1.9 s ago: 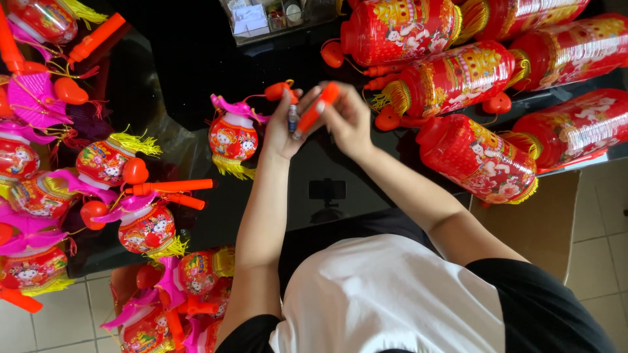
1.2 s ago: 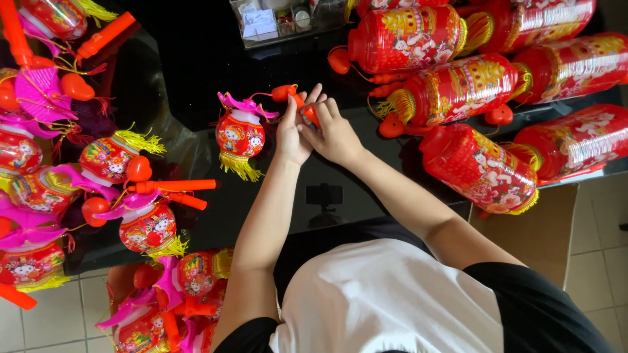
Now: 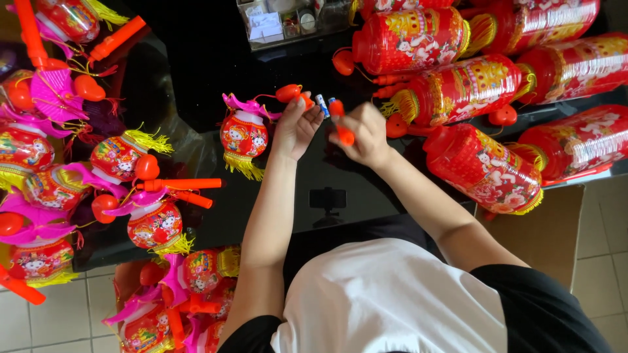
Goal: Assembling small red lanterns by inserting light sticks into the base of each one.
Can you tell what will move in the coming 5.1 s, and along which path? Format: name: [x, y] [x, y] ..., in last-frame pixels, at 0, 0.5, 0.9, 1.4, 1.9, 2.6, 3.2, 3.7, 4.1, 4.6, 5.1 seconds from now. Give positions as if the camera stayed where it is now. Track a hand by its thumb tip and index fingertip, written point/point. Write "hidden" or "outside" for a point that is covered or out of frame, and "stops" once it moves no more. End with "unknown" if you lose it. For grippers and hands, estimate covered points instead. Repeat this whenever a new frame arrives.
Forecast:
small red lantern with pink roof: [244, 135] [243, 135] [242, 136] [241, 134] [239, 132] [239, 131] [239, 132] [237, 132] [236, 132] [247, 144] [289, 220]
orange-red handle tube: [341, 123] [317, 122] [326, 122] [322, 114] [324, 114] [327, 116] [328, 117] [327, 117] [325, 115] [336, 113] [328, 146]
left hand: [300, 102]/[308, 94] [295, 99]/[304, 92] [298, 100]/[301, 91] [303, 101]/[304, 89] [305, 103]/[304, 88] [304, 103]/[304, 89] [305, 103]/[304, 90] [305, 104]/[304, 89] [306, 105]/[304, 89] [329, 147]/[330, 126] [308, 241]/[258, 173]
right hand: [331, 137]/[333, 119] [324, 141]/[328, 140] [329, 132]/[336, 125] [329, 128]/[334, 118] [326, 128]/[335, 115] [325, 124]/[339, 116] [325, 125]/[339, 121] [322, 127]/[337, 120] [321, 126]/[335, 114] [351, 128]/[345, 118] [334, 157]/[318, 135]

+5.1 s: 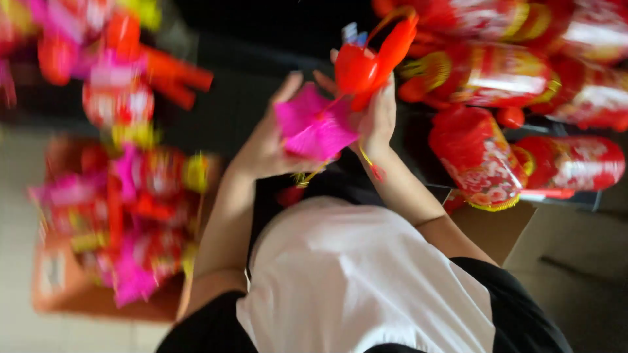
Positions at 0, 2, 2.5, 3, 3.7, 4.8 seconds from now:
small red lantern with pink roof: [312, 132] [87, 283] stops
small red lantern with pink roof: hidden [147, 94] [219, 79] [348, 51] [403, 79] [318, 55]
orange-red handle tube: [385, 64] [144, 270] stops
orange-red handle tube: [173, 90] [193, 55] [268, 47] [434, 30] [489, 65] [380, 54]
left hand: [316, 167]/[288, 77] [182, 101]/[112, 80] [174, 80]/[81, 71] [366, 80]/[351, 67] [328, 91]/[323, 17] [285, 53]/[330, 17]
right hand: [381, 83]/[371, 54] [197, 64]/[194, 53] unknown

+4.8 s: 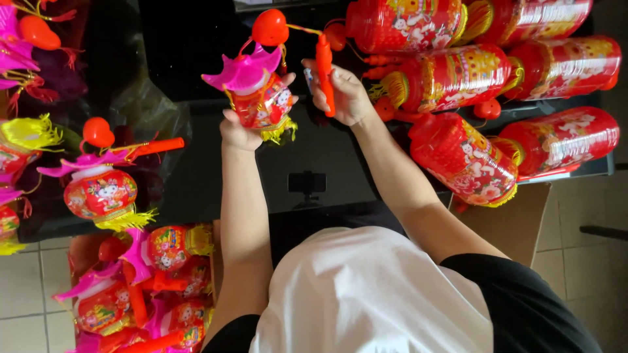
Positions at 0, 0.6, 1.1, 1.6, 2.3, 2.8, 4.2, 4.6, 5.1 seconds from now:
small red lantern with pink roof: [262, 101] [270, 103] [276, 109] [287, 104] [301, 107] [317, 85] [296, 113] [252, 101] [269, 116]
orange-red handle tube: [325, 78] [322, 88] [323, 100] [336, 90] [331, 118] [341, 115] [332, 117] [324, 122] [307, 102]
left hand: [230, 109]/[264, 64] [241, 107]/[265, 77] [247, 106]/[274, 76] [275, 117]/[285, 88] [293, 139]/[302, 103] [277, 104]/[261, 71] [311, 160]/[314, 164] [295, 175]/[303, 162] [277, 145]/[219, 68]
right hand: [333, 74]/[306, 61] [326, 77]/[304, 65] [323, 82]/[306, 82] [334, 91]/[316, 58] [308, 122]/[311, 84] [320, 107]/[334, 70] [306, 129]/[309, 83] [300, 128]/[295, 106] [285, 119]/[275, 93]

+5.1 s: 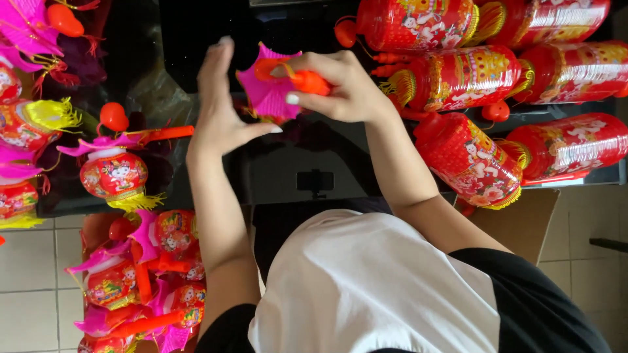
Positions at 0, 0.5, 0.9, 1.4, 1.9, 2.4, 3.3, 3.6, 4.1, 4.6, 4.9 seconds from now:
small red lantern with pink roof: [272, 96] [300, 118] [252, 122] [247, 120] [227, 106] [221, 108] [219, 111] [219, 110] [214, 110] stops
orange-red handle tube: [310, 83] [360, 58] [341, 115] [337, 108] [318, 98] [317, 91] [318, 92] [319, 92] [326, 85] [287, 107] [289, 108]
left hand: [280, 129]/[227, 50] [281, 131]/[300, 95] [273, 126]/[243, 113] [331, 93]/[323, 95] [305, 83]/[310, 75] [284, 75]/[292, 70] [287, 76]/[294, 71] [287, 76]/[294, 70] [262, 66]/[276, 69] [283, 73]/[271, 76] [293, 77]/[283, 81]
right hand: [288, 99]/[279, 74] [357, 37]/[337, 26] [333, 102]/[325, 95] [335, 92]/[323, 107] [327, 107]/[324, 108] [331, 101]/[336, 94] [337, 98]/[329, 96] [327, 100]/[330, 88] [333, 97]/[339, 81] [316, 79]/[322, 61] [317, 72]/[323, 65]

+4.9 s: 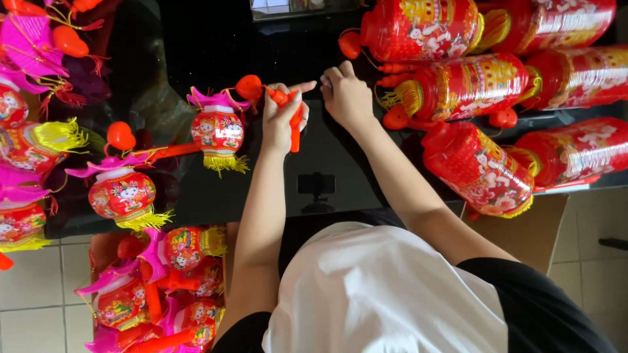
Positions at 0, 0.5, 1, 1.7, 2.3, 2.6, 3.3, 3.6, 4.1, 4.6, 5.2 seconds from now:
orange-red handle tube: [295, 126] [296, 118] [304, 119] [301, 116] [303, 118] [305, 117] [302, 111] [307, 113] [308, 104] [316, 113] [316, 106]
blue and white battery: hidden hidden hidden [339, 83] [330, 74] [331, 75] [342, 71] [331, 78] [331, 94] hidden hidden
left hand: [299, 95]/[288, 99] [304, 98]/[288, 97] [318, 111]/[291, 103] [312, 105]/[287, 102] [314, 107]/[289, 104] [314, 104]/[290, 103] [306, 103]/[285, 99] [315, 108]/[290, 102] [319, 111]/[292, 105] [327, 113]/[302, 113] [273, 88]/[281, 90]
right hand: [322, 86]/[327, 79] [332, 65]/[331, 55] [325, 80]/[326, 74] [332, 86]/[340, 69] [338, 71]/[338, 60] [339, 71]/[339, 61] [349, 70]/[351, 56] [338, 76]/[338, 61] [320, 96]/[322, 96] [321, 101]/[312, 95] [316, 124]/[314, 99]

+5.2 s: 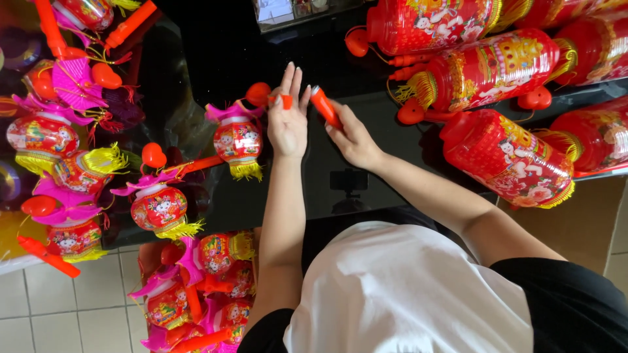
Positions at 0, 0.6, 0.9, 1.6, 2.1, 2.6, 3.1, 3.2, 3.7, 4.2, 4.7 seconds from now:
small red lantern with pink roof: [237, 140] [237, 141] [243, 134] [249, 126] [250, 126] [254, 122] [269, 111] [269, 114] [303, 113] [325, 144] [297, 116]
orange-red handle tube: [326, 108] [324, 115] [330, 113] [328, 113] [328, 113] [329, 111] [332, 126] [335, 129] [347, 133] [373, 106] [348, 119]
left hand: [281, 96]/[289, 97] [305, 97]/[303, 86] [312, 95]/[309, 83] [312, 101]/[307, 83] [317, 103]/[308, 87] [320, 104]/[314, 86] [319, 112]/[325, 96] [322, 116]/[329, 97] [274, 132]/[268, 85] [315, 143]/[319, 111] [277, 112]/[292, 100]
right hand: [327, 126]/[323, 102] [323, 123]/[323, 105] [328, 118]/[329, 103] [324, 124]/[331, 109] [325, 124]/[328, 109] [330, 118]/[328, 112] [339, 111]/[326, 138] [340, 108]/[339, 144] [350, 127]/[332, 134] [386, 105]/[358, 109] [345, 102]/[332, 106]

